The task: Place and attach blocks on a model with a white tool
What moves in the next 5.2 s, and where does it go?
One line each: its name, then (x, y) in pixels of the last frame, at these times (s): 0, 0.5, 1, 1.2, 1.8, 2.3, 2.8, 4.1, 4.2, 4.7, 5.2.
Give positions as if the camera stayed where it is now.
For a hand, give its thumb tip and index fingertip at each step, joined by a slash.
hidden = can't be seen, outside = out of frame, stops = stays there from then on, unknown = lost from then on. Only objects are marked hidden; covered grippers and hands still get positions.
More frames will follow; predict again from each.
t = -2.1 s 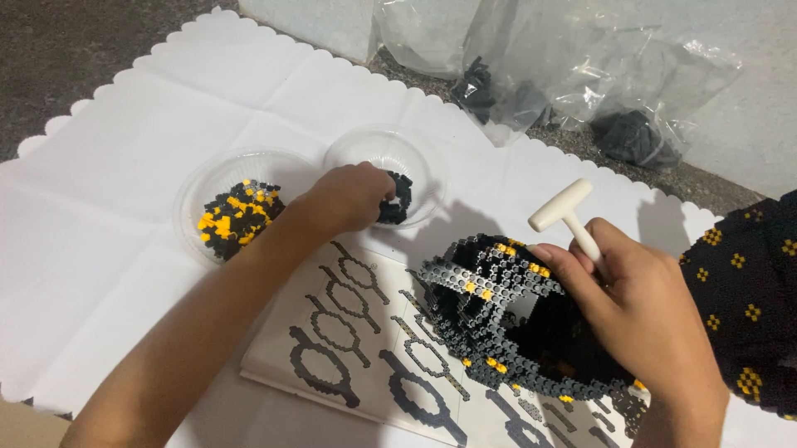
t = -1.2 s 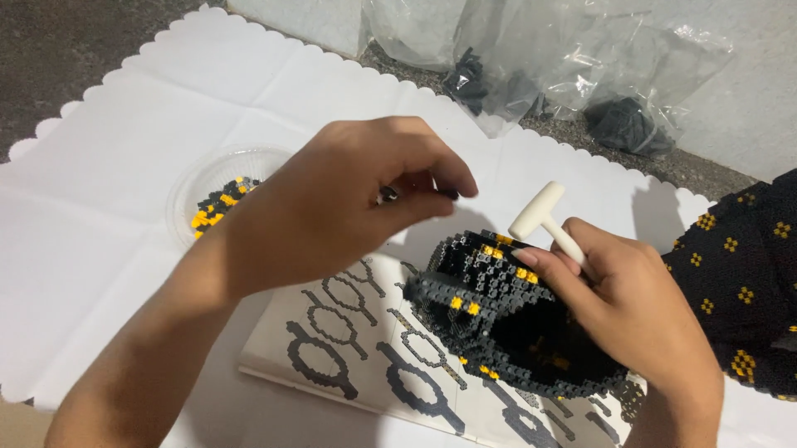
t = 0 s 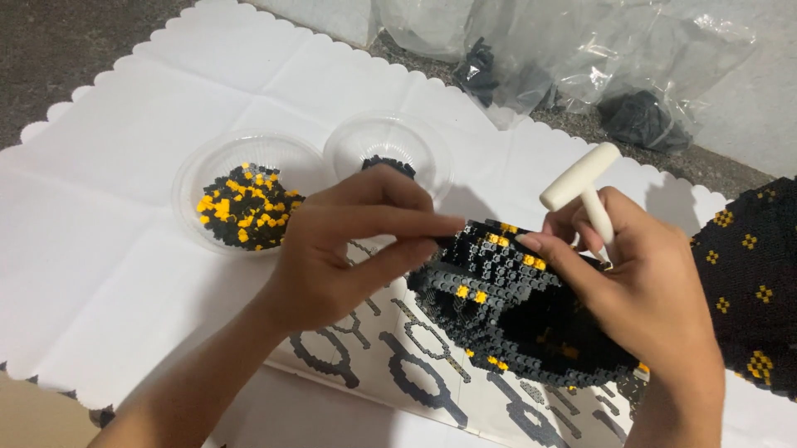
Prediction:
small white plastic hammer: (588, 190) (629, 211) (607, 251) (604, 255) (590, 250) stops
hollow black and yellow block model: (523, 305) (525, 302) (539, 311) (540, 314) (538, 316) (539, 317) (545, 318) stops
tiny black block: hidden (450, 256) (491, 288) (492, 290) (489, 297) (495, 300) (498, 300) stops
left hand: (432, 242)/(449, 217) (444, 264)/(442, 244) (484, 293)/(485, 282) (485, 298)/(483, 282) (486, 317)/(487, 282) (480, 306)/(491, 290) (483, 301)/(495, 293) (488, 295)/(494, 297) (490, 298)/(495, 299) (490, 299)/(495, 299) (491, 310)/(498, 292)
right hand: (528, 242)/(596, 256) (535, 240)/(581, 259) (513, 295)/(518, 283) (508, 304)/(513, 282) (506, 301)/(512, 292) (515, 299)/(511, 293) (516, 298)/(510, 293) (519, 297)/(516, 288) stops

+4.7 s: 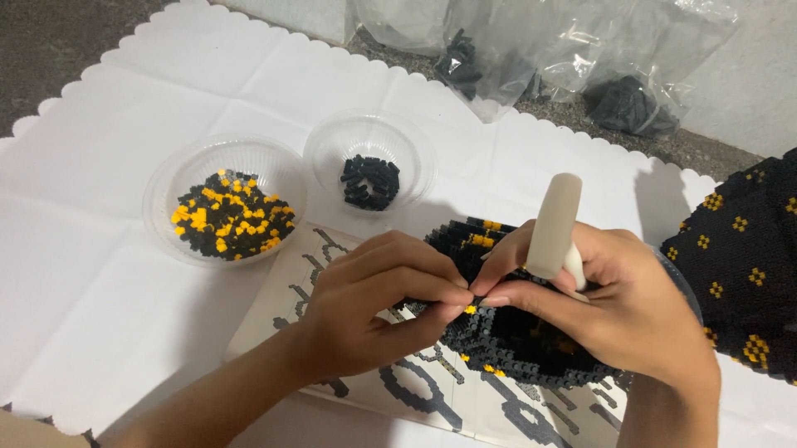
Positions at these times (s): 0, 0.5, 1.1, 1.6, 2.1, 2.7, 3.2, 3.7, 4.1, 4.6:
small white plastic hammer: (557, 235) (555, 237) (560, 237) (563, 236) (564, 237) (563, 237) (562, 232) (634, 181) (560, 211) (500, 271)
hollow black and yellow block model: (517, 314) (519, 315) (519, 315) (518, 314) (518, 314) (518, 314) (516, 306) (516, 293) (515, 289) (504, 295)
left hand: (457, 298)/(462, 298) (458, 309)/(464, 290) (454, 309)/(464, 290) (458, 306)/(466, 286) (462, 295)/(464, 287) (461, 294)/(467, 293) (464, 310)/(460, 288) (460, 302)/(470, 273) (453, 291)/(465, 265) (451, 293)/(456, 260)
right hand: (490, 296)/(486, 287) (492, 297)/(491, 287) (492, 296)/(492, 289) (490, 296)/(494, 290) (490, 294)/(489, 288) (491, 295)/(491, 288) (491, 291)/(491, 285) (586, 244)/(580, 236) (579, 256)/(569, 234) (542, 302)/(508, 260)

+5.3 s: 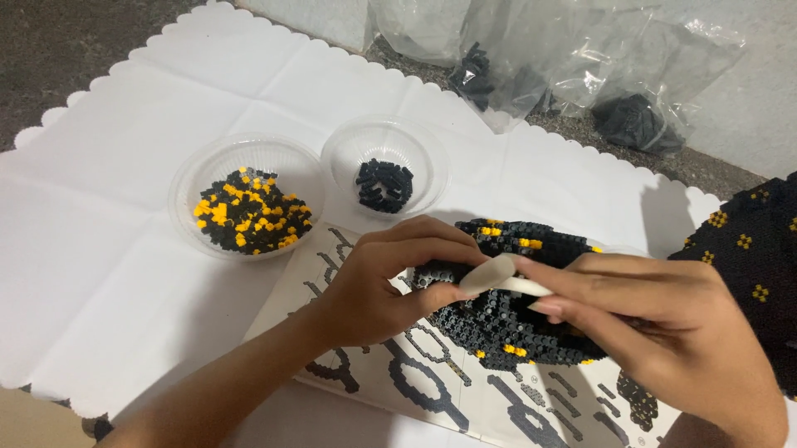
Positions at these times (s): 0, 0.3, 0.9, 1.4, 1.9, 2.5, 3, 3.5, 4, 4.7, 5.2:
small white plastic hammer: (503, 279) (546, 266) (544, 259) (553, 275) (533, 285) (515, 291) (513, 275) (532, 255) (542, 279) (521, 261) (552, 273)
left hand: (469, 289)/(480, 259) (476, 294)/(485, 261) (474, 293)/(487, 266) (477, 295)/(484, 267) (480, 297)/(489, 266) (480, 298)/(487, 268) (439, 309)/(477, 261) (419, 298)/(483, 270) (422, 268)/(489, 248) stops
right hand: (555, 308)/(520, 262) (584, 304)/(566, 255) (581, 305)/(560, 252) (586, 311)/(581, 273) (570, 327)/(564, 278) (557, 335)/(547, 274) (545, 312)/(533, 265) (555, 296)/(545, 261) (568, 323)/(568, 274) (551, 311)/(549, 261) (578, 325)/(581, 285)

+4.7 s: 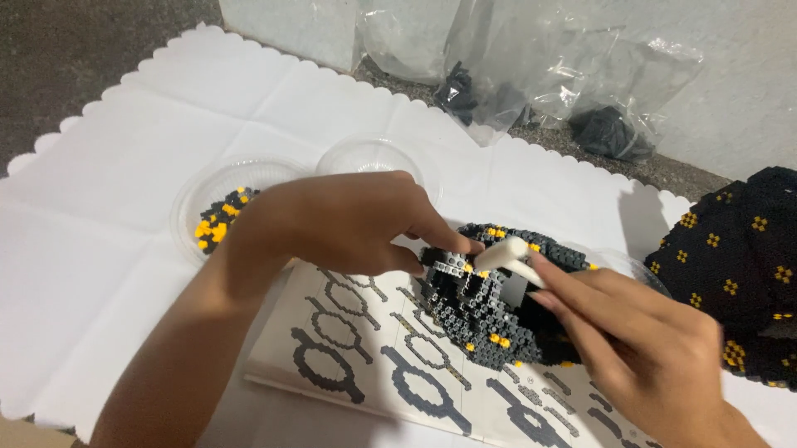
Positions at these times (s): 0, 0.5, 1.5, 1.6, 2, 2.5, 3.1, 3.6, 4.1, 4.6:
small white plastic hammer: (512, 260) (541, 270) (579, 249) (609, 244) (549, 233) (538, 234) (541, 257) (563, 264) (596, 267) (543, 276)
left hand: (419, 271)/(476, 249) (423, 273)/(475, 253) (421, 273)/(481, 251) (422, 274)/(477, 251) (421, 275)/(480, 255) (473, 272)/(465, 274) (467, 287)/(471, 270) (461, 297)/(468, 267) stops
right hand: (542, 305)/(538, 258) (567, 317)/(568, 279) (615, 293)/(615, 258) (595, 303)/(578, 290) (573, 271)/(567, 240) (556, 271)/(558, 242) (572, 302)/(554, 261) (593, 309)/(594, 277) (613, 304)/(614, 268) (576, 328)/(576, 286)

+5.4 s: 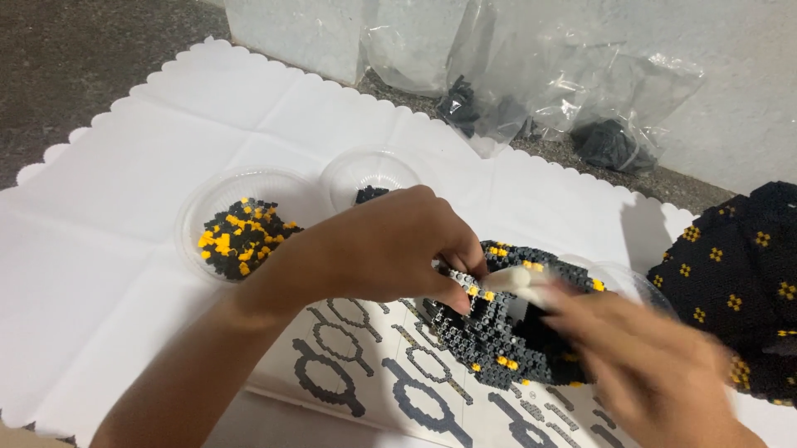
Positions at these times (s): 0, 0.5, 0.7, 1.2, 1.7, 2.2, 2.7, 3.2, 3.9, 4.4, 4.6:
small white plastic hammer: (517, 284) (513, 279) (584, 278) (596, 281) (577, 257) (604, 189) (576, 207) (574, 219) (564, 225) (570, 262) (558, 278)
left hand: (467, 311)/(474, 285) (465, 312)/(478, 283) (467, 313)/(483, 281) (471, 310)/(478, 274) (464, 299)/(470, 267) (461, 296)/(463, 266) (448, 296)/(451, 277) (454, 298)/(470, 274) (464, 309)/(466, 287) (466, 325)/(472, 298) (466, 323)/(475, 293)
right hand: (583, 338)/(545, 312) (559, 330)/(538, 284) (650, 342)/(605, 322) (619, 317)/(620, 287) (616, 297)/(611, 261) (611, 218)/(610, 210) (562, 259)/(578, 254) (540, 291)/(616, 272) (537, 304)/(601, 279) (531, 323)/(532, 273) (522, 318)/(546, 301)

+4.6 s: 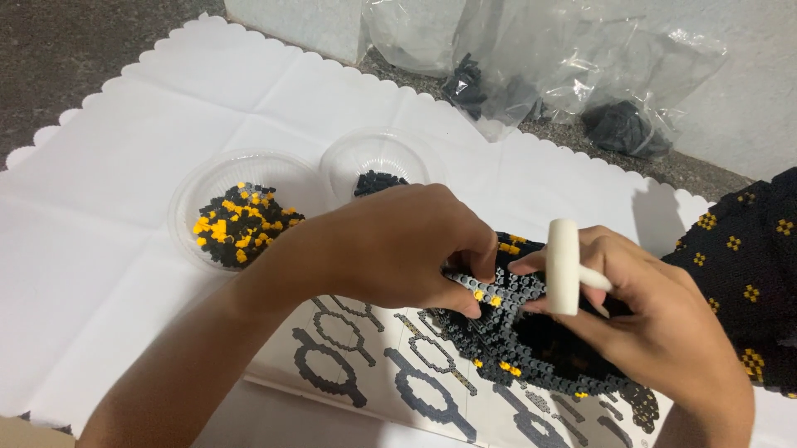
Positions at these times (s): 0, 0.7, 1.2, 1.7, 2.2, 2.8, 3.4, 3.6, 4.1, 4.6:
small white plastic hammer: (572, 270) (604, 186) (637, 230) (638, 236) (636, 234) (648, 225) (640, 235) (632, 235) (603, 230) (570, 236)
hollow black and yellow block model: (536, 319) (531, 277) (556, 317) (554, 321) (555, 317) (562, 317) (582, 335) (576, 329) (567, 330) (570, 332)
tiny black block: hidden hidden hidden hidden hidden (366, 184) (495, 278) (500, 273) (500, 262) (508, 270)
left hand: (472, 316)/(482, 285) (447, 223)/(471, 201) (431, 308)/(478, 278) (390, 219)/(386, 219) (364, 216)/(393, 221) (358, 186)/(377, 182) (478, 276)/(493, 282) (488, 272)/(501, 272) (493, 260)/(503, 258) (500, 268)/(506, 261)
right hand: (532, 311)/(558, 294) (589, 247)/(633, 243) (601, 333)/(673, 291) (597, 340)/(640, 300) (604, 328)/(673, 295) (609, 310)/(678, 289) (604, 317)/(690, 301) (599, 304)/(662, 297) (593, 258)/(646, 286) (574, 262)/(595, 262)

